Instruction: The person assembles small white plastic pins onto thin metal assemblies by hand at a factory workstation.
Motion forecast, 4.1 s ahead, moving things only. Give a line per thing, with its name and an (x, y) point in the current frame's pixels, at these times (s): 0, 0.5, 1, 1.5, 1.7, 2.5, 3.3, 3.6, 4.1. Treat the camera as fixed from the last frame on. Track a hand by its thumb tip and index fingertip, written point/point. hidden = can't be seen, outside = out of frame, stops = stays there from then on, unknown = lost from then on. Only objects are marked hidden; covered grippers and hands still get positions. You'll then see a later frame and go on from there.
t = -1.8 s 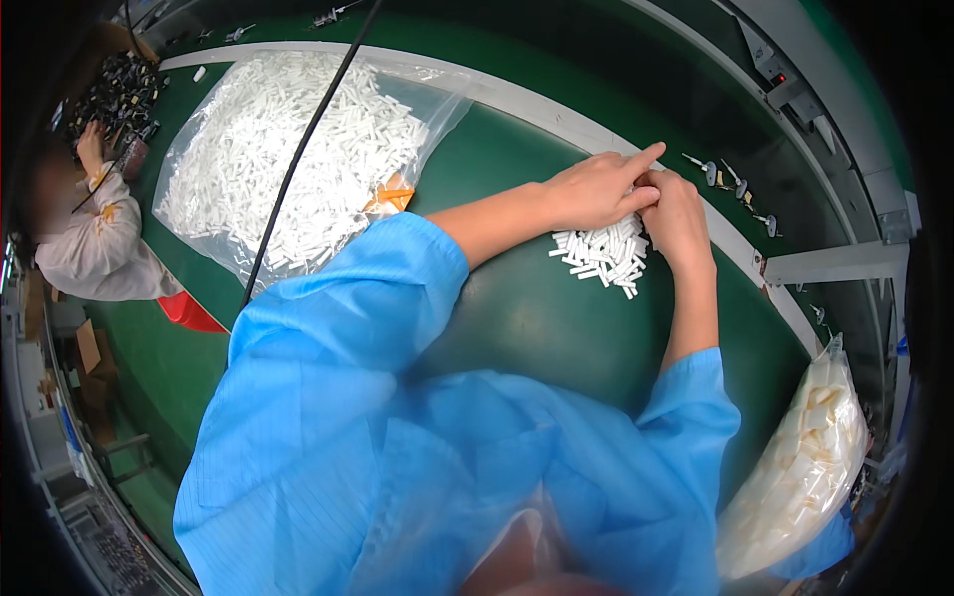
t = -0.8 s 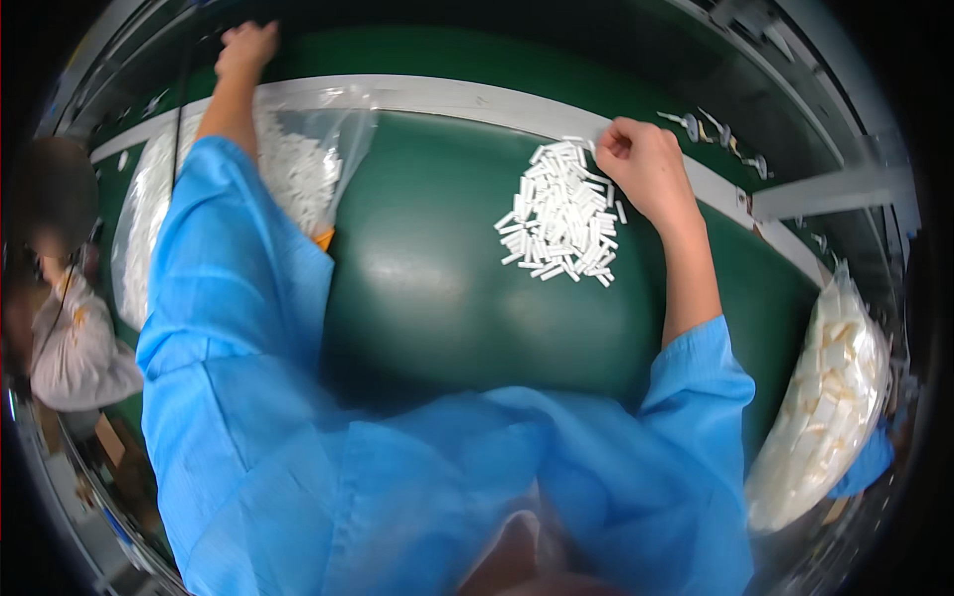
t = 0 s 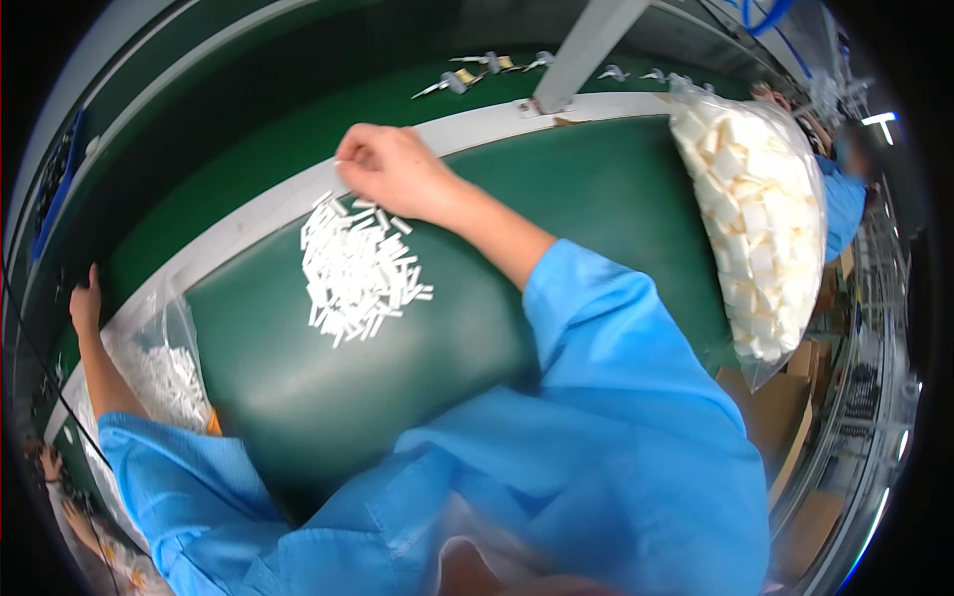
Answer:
metal assembly with grey disc and thin rod: hidden hidden (299, 82) (246, 128) (248, 141) (283, 132) (273, 176) (282, 164) (329, 146)
small white plastic pin: (338, 161) (318, 153) (321, 148) (330, 144) (326, 146) (348, 106) hidden hidden hidden
left hand: (95, 267)/(86, 284) (86, 272)/(91, 282) (269, 86)/(286, 79) (273, 95)/(285, 90) (265, 96)/(279, 93) (319, 95)/(339, 90) (314, 119)/(303, 119) (331, 106)/(320, 99) (258, 99)/(269, 99)
right hand: (342, 166)/(351, 162) (322, 164)/(318, 155) (322, 158)/(325, 155) (331, 157)/(332, 151) (326, 157)/(330, 155) (354, 111)/(354, 112) (370, 191)/(372, 187) (374, 184)/(377, 176) (331, 158)/(323, 148)

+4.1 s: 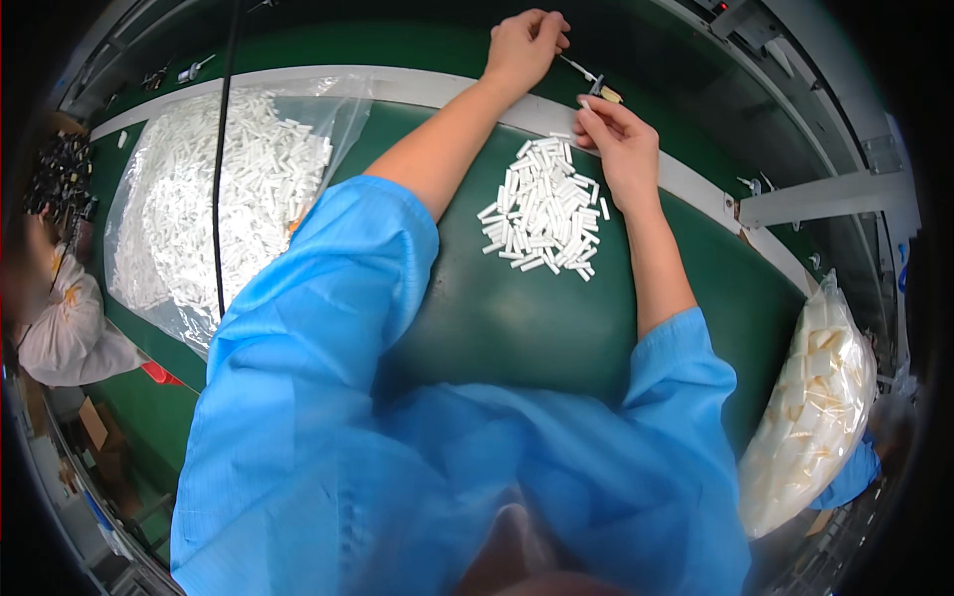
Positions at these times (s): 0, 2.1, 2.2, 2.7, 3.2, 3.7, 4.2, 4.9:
metal assembly with grey disc and thin rod: outside outside outside outside outside outside outside (607, 45)
small white plastic pin: (586, 104) (576, 109) (576, 110) (573, 114) (577, 111) (581, 122) (570, 121) (575, 101)
left hand: (560, 20)/(562, 27) (570, 94)/(573, 95) (571, 94)/(573, 95) (573, 97)/(576, 95) (576, 89)/(576, 89) outside outside (567, 26)/(580, 33)
right hand: (582, 113)/(578, 101) (575, 118)/(576, 112) (575, 119)/(576, 112) (574, 122)/(578, 116) (574, 121)/(578, 112) (572, 130)/(575, 123) (570, 129)/(571, 121) (576, 110)/(578, 109)

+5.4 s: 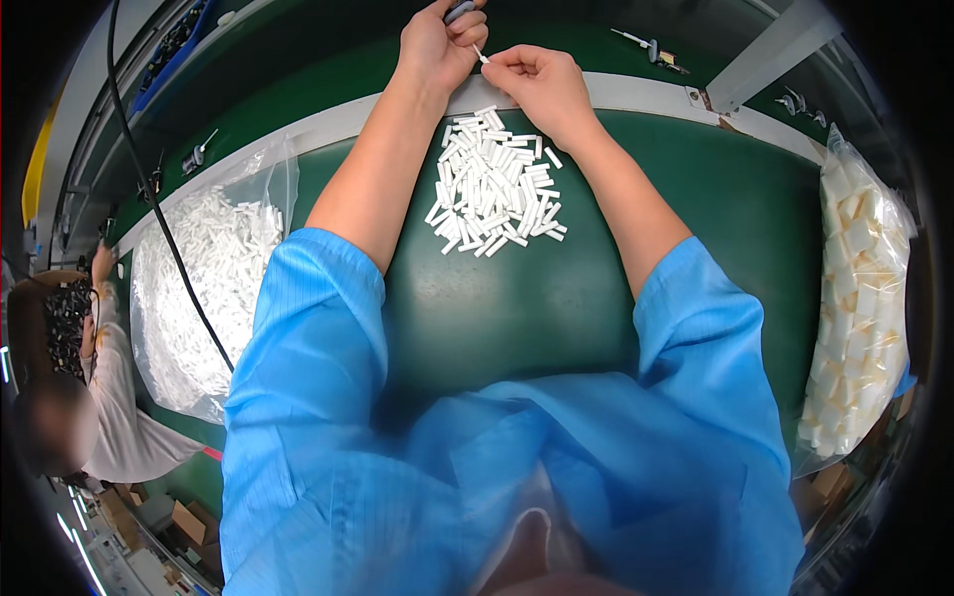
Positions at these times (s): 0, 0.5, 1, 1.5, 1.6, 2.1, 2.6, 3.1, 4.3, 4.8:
metal assembly with grey disc and thin rod: (461, 10) (517, 6) (504, 19) (543, 43) stops
metal assembly with grey disc and thin rod: (195, 158) (195, 158) (195, 158) (195, 158) (195, 158) (229, 137) (448, 19) (449, 21) (477, 29) (487, 53)
small white plastic pin: (484, 60) (515, 32) hidden hidden hidden hidden hidden hidden hidden hidden
small white plastic pin: hidden hidden hidden hidden hidden (484, 103) (489, 85) (487, 68) hidden hidden
left hand: outside (488, 9)/(508, 11) (483, 6)/(478, 10) (341, 22)/(349, 17) (294, 43)/(291, 38) (237, 112)/(219, 135) outside (439, 1)/(450, 5) (475, 10)/(459, 12) (343, 5)/(340, 9)
right hand: (484, 73)/(490, 70) (517, 44)/(522, 38) (501, 87)/(495, 78) (491, 107)/(488, 108) (503, 108)/(493, 104) (498, 105)/(499, 97) (497, 89)/(496, 80) (484, 78)/(490, 75) (508, 101)/(525, 93) (527, 110)/(520, 105)

